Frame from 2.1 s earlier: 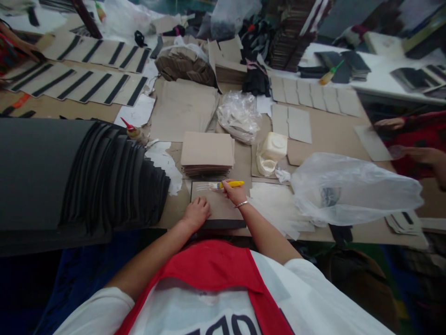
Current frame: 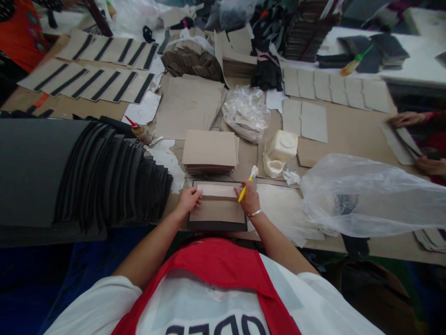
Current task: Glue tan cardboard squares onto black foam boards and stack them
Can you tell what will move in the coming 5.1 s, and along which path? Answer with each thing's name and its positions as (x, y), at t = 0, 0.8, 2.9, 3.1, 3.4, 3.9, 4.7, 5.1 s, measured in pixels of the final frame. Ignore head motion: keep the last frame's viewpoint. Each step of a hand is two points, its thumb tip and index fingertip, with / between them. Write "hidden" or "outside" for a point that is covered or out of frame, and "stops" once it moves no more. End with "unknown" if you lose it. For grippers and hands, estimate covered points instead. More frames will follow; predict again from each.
yellow-handled glue brush: (247, 185) (247, 178) (232, 186) (252, 192) (260, 198) (256, 155) (240, 131) (246, 179)
white paper strip: (218, 191) (216, 187) (201, 199) hidden hidden hidden hidden hidden
black foam board: (28, 169) (28, 169) hidden hidden (218, 204) (220, 208) stops
left hand: (203, 190)/(201, 196) (198, 187)/(194, 185) unknown
right hand: (237, 189)/(241, 183) (236, 184)/(240, 178) (215, 197)/(220, 184) (242, 196)/(243, 187) (245, 197)/(252, 196) (251, 151)/(245, 152) (235, 133)/(234, 133) (242, 177)/(238, 172)

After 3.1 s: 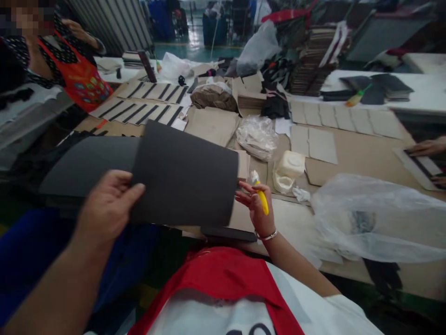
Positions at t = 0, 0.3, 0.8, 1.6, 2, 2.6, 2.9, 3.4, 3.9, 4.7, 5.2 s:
yellow-handled glue brush: (260, 193) (268, 207) (264, 167) (251, 149) (256, 188) (217, 161) (289, 154) (280, 204) (263, 218) (260, 217) (261, 215)
black foam board: hidden (230, 212) (229, 233) stops
tan cardboard square: (242, 165) (242, 165) (242, 165) (242, 165) (242, 165) (242, 165) (226, 153) (241, 193) (229, 209) stops
right hand: (251, 194)/(253, 189) (255, 205)/(261, 205) (259, 163)/(255, 165) (246, 150)/(245, 151) (252, 186)/(249, 182) (211, 155)/(212, 155) (274, 153)/(270, 149) (268, 204)/(272, 203) (254, 218)/(256, 219) (253, 216)/(253, 216) (251, 215)/(253, 215)

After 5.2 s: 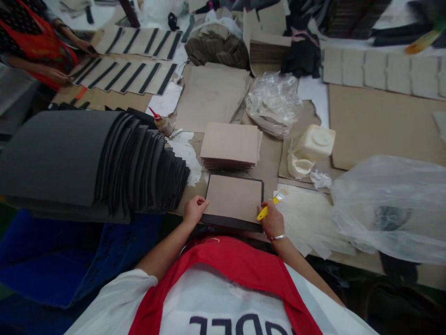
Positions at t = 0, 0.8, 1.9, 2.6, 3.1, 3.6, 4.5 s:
yellow-handled glue brush: (270, 207) (257, 187) (280, 204) (303, 198) (269, 184) (269, 180) (260, 188)
white paper strip: hidden hidden hidden (259, 206) (233, 184) (234, 183) (230, 184)
left hand: (207, 201)/(205, 203) (223, 207)/(227, 199) (227, 209)/(231, 199) (249, 213)/(245, 213) (215, 179)/(211, 184) (215, 179)/(210, 179) (79, 209)/(50, 193)
right hand: (258, 206)/(260, 206) (253, 181)/(249, 181) (275, 210)/(272, 206) (282, 194)/(291, 191) (255, 187)/(258, 184) (258, 184)/(261, 180) (244, 200)/(245, 190)

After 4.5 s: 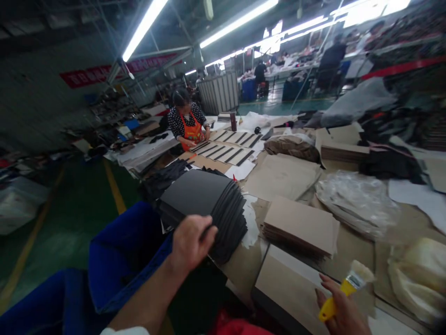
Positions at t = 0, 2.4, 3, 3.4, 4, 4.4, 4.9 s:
yellow-handled glue brush: (344, 292) outside outside (420, 278) (299, 202) (353, 221) (389, 258)
black foam board: (194, 193) (292, 301) (298, 304) stops
left hand: (214, 230)/(214, 217) (268, 276)/(261, 259) (297, 273)/(297, 257) (302, 249)/(305, 237) (301, 248)/(304, 237) (304, 242)/(306, 239) (305, 245)/(302, 235)
right hand: (319, 298)/(320, 285) outside outside (416, 270)/(413, 276) (293, 199)/(294, 202) (346, 216)/(345, 219) (381, 248)/(375, 249)

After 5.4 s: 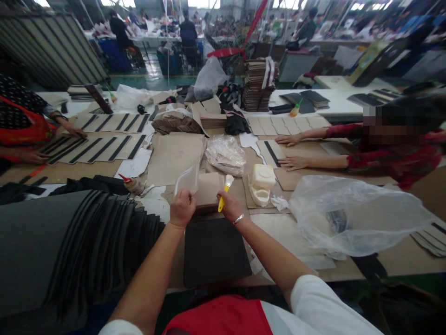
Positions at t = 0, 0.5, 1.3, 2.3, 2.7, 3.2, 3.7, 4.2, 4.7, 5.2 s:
yellow-handled glue brush: (225, 193) (240, 201) (250, 235) (246, 233) (246, 232) (245, 225) (204, 227) (267, 228) (280, 253) (280, 248)
tan cardboard square: (188, 180) (197, 193) (214, 246) stops
left hand: (190, 197)/(191, 197) (196, 215)/(189, 208) (186, 259)/(187, 268) (189, 259)/(186, 270) (187, 257)/(185, 268) (201, 259)/(209, 251) (204, 259)/(209, 250) (205, 260)/(209, 252) (207, 259)/(206, 248) (226, 253)/(222, 246)
right hand: (219, 198)/(218, 198) (226, 202)/(232, 200) (241, 239)/(244, 239) (239, 238)/(239, 237) (237, 237)/(238, 236) (235, 234)/(239, 227) (199, 225)/(201, 226) (263, 226)/(260, 223) (274, 257)/(272, 252) (271, 247)/(269, 245)

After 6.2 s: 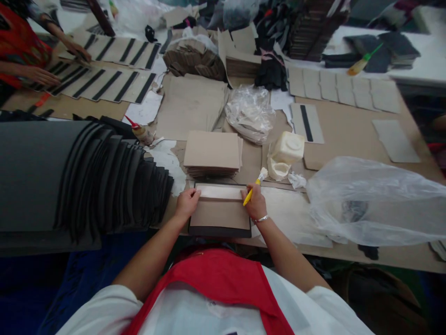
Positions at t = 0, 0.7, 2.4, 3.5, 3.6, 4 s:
yellow-handled glue brush: (254, 188) (252, 186) (286, 203) (241, 189) (256, 192) (263, 205)
white paper strip: (220, 192) (219, 188) (190, 257) (190, 257) hidden hidden
black foam board: (31, 175) (31, 175) (31, 175) (133, 175) (144, 175) (221, 211)
left hand: (200, 191)/(199, 198) (200, 189)/(197, 195) (50, 221)/(8, 192) unknown
right hand: (244, 191)/(247, 187) (242, 188)/(245, 183) (273, 210)/(268, 203) (226, 199)/(229, 185) (246, 191)/(246, 182) (248, 206)/(255, 201)

